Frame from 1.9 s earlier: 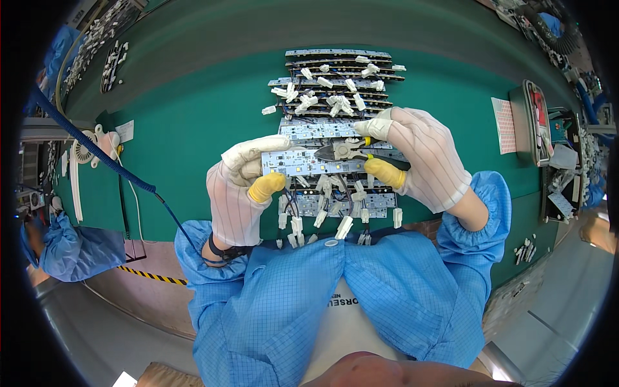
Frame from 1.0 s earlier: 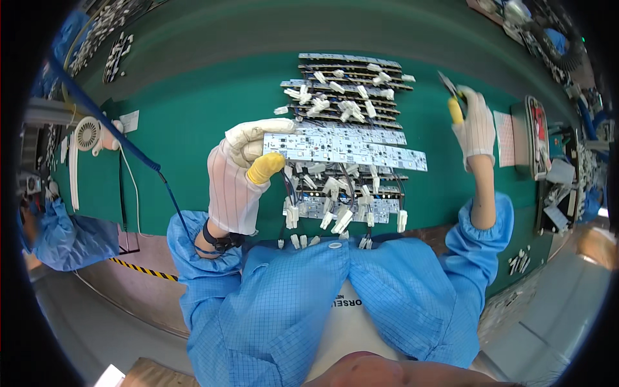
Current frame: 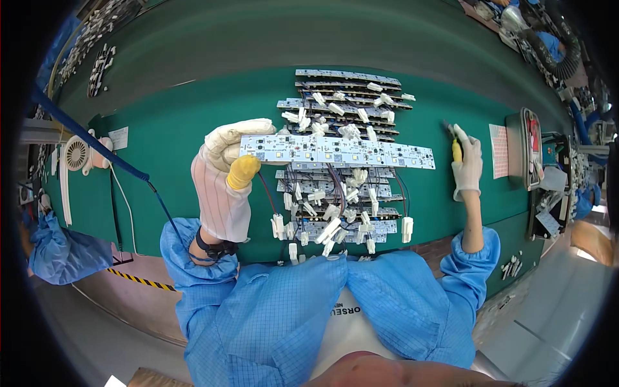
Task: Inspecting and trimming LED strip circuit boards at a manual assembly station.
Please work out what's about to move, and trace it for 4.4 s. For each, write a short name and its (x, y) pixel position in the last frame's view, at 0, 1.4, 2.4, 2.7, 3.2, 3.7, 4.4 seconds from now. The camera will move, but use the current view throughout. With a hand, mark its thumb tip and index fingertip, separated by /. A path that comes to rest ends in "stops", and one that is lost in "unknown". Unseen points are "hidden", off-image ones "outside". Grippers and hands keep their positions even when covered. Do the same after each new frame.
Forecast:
white LED strip circuit board with wired connectors: (339, 151) (350, 199) (355, 163) (344, 144) (339, 139) (344, 146) (346, 143)
yellow and black handled cutters: (454, 141) (444, 185) (445, 134) (448, 135) (455, 136) (468, 139) (468, 139)
left hand: (258, 155)/(259, 127) (286, 261)/(277, 169) (292, 165)/(281, 129) (266, 155)/(265, 127) (256, 176)/(260, 120) (254, 151)/(247, 119) (246, 149)/(241, 110)
right hand: (455, 149)/(459, 126) (441, 213)/(453, 157) (451, 143)/(458, 126) (466, 146)/(419, 119) (435, 131)/(417, 113) (436, 145)/(415, 120) (429, 156)/(415, 120)

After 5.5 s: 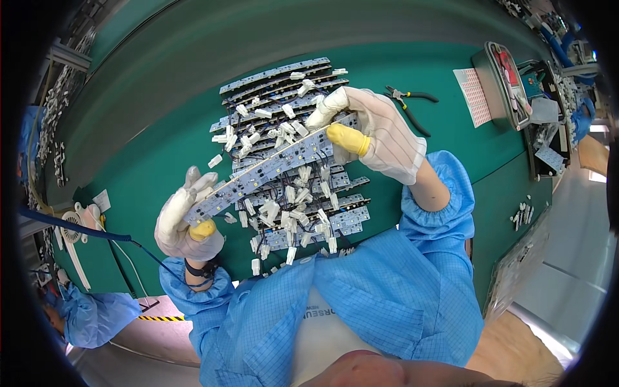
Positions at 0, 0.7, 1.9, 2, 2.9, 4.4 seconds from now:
white LED strip circuit board with wired connectors: (269, 168) (291, 166) (293, 169) (293, 169) (294, 170) (133, 78)
yellow and black handled cutters: (407, 101) (380, 139) (364, 153) (364, 153) (365, 155) (407, 125)
left hand: (212, 231)/(188, 189) (247, 200)/(228, 166) (249, 207)/(230, 175) (249, 208)/(230, 176) (253, 212)/(236, 180) (114, 154)/(117, 135)
right hand: (328, 131)/(316, 115) (388, 154)/(391, 126) (374, 174)/(381, 137) (374, 174)/(381, 137) (376, 176)/(380, 138) (417, 123)/(404, 121)

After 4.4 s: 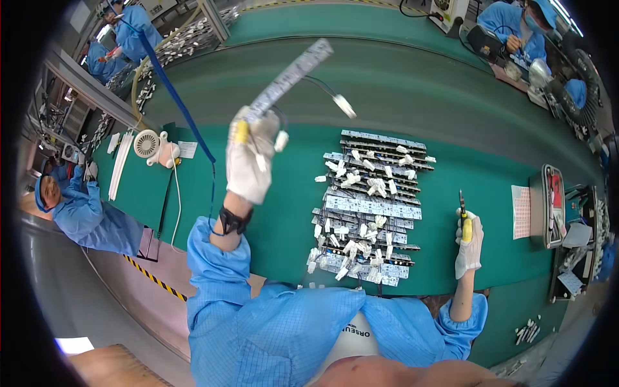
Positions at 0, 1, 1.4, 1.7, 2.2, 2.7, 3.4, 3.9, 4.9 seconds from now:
white LED strip circuit board with wired connectors: (287, 80) (268, 99) (342, 137) (257, 128) (274, 143) (372, 173) (370, 186) stops
yellow and black handled cutters: (463, 211) (475, 207) (475, 197) stops
left hand: (241, 121)/(250, 110) (236, 117)/(231, 99) (261, 137)/(284, 124) (188, 132)/(199, 119) (232, 138)/(240, 125) (303, 170)/(323, 157) (315, 205)/(318, 173) (302, 201)/(312, 169) (289, 185)/(292, 156)
right hand: (469, 218)/(460, 214) (468, 218)/(477, 206) (470, 216)/(487, 189) (444, 218)/(453, 190) (438, 212)/(445, 183) (438, 176)/(428, 164) (444, 182)/(437, 164) (439, 191)/(437, 169) (434, 204)/(428, 179)

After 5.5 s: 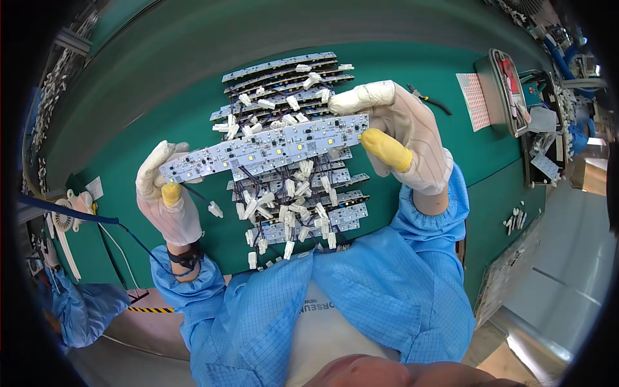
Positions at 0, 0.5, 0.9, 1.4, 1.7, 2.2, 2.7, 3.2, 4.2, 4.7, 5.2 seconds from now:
white LED strip circuit board with wired connectors: (265, 147) (256, 151) (258, 156) (250, 143) (246, 145) (259, 150) (263, 140) (254, 147) (254, 136) stops
left hand: (171, 186)/(166, 142) (172, 190)/(151, 159) (183, 204)/(165, 165) (168, 182)/(157, 145) (172, 181)/(167, 143) (189, 206)/(178, 152) (169, 160)/(182, 131) (195, 200)/(176, 152) (191, 187)/(188, 144) (189, 183)/(195, 132) (201, 172)/(205, 131)
right hand: (369, 134)/(345, 93) (357, 133)/(342, 90) (347, 123)/(340, 101) (355, 122)/(337, 86) (361, 119)/(341, 92) (385, 122)/(362, 95) (365, 136)/(333, 99) (363, 104)/(346, 82) (362, 110)/(331, 90) (360, 106)/(336, 85) (377, 125)/(335, 84)

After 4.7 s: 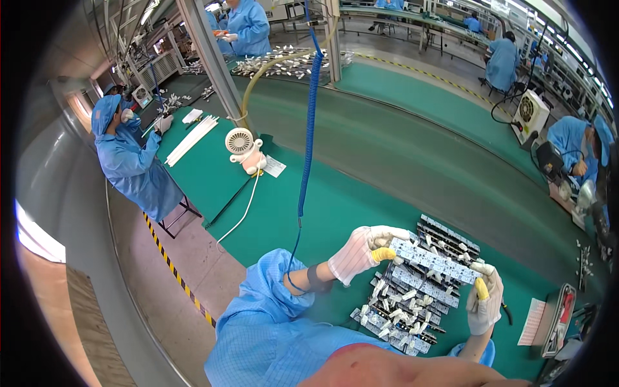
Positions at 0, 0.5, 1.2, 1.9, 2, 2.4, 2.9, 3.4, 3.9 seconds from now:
left hand: (395, 253)/(405, 232) (395, 254)/(404, 235) (397, 252)/(407, 233) (397, 252)/(407, 233) (397, 252)/(406, 233) (397, 254)/(406, 236) (394, 256)/(399, 225) (392, 270)/(403, 242) (390, 255)/(392, 230)
right hand: (484, 281)/(476, 266) (489, 291)/(476, 265) (485, 283)/(475, 267) (488, 286)/(474, 266) (488, 288)/(474, 266) (488, 286)/(476, 266) (476, 283)/(477, 271) (485, 288)/(487, 273) (486, 294)/(489, 270)

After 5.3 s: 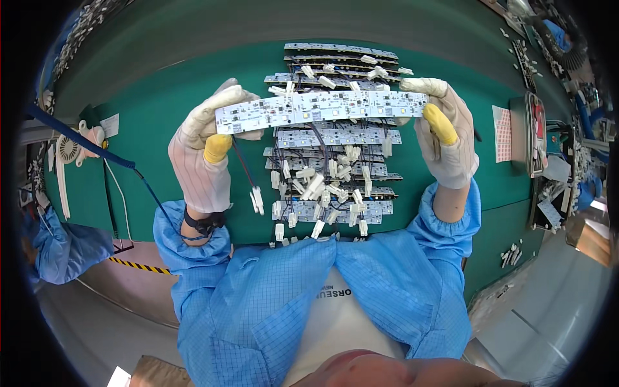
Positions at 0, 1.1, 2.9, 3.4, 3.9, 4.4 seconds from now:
white LED strip circuit board with wired connectors: (321, 105) (335, 107) (186, 114) stops
white LED strip circuit board with wired connectors: (339, 136) (339, 136) (326, 144) (346, 158) (356, 155) (340, 161)
left hand: (230, 135)/(232, 85) (239, 119)/(256, 106) (226, 164)/(280, 121) (292, 201)/(299, 146) (285, 209)/(267, 144) (254, 200)/(246, 143)
right hand: (436, 118)/(411, 87) (443, 108)/(415, 98) (412, 136)/(421, 118) (427, 140)/(419, 113) (451, 148)/(432, 126) (449, 165)/(434, 125)

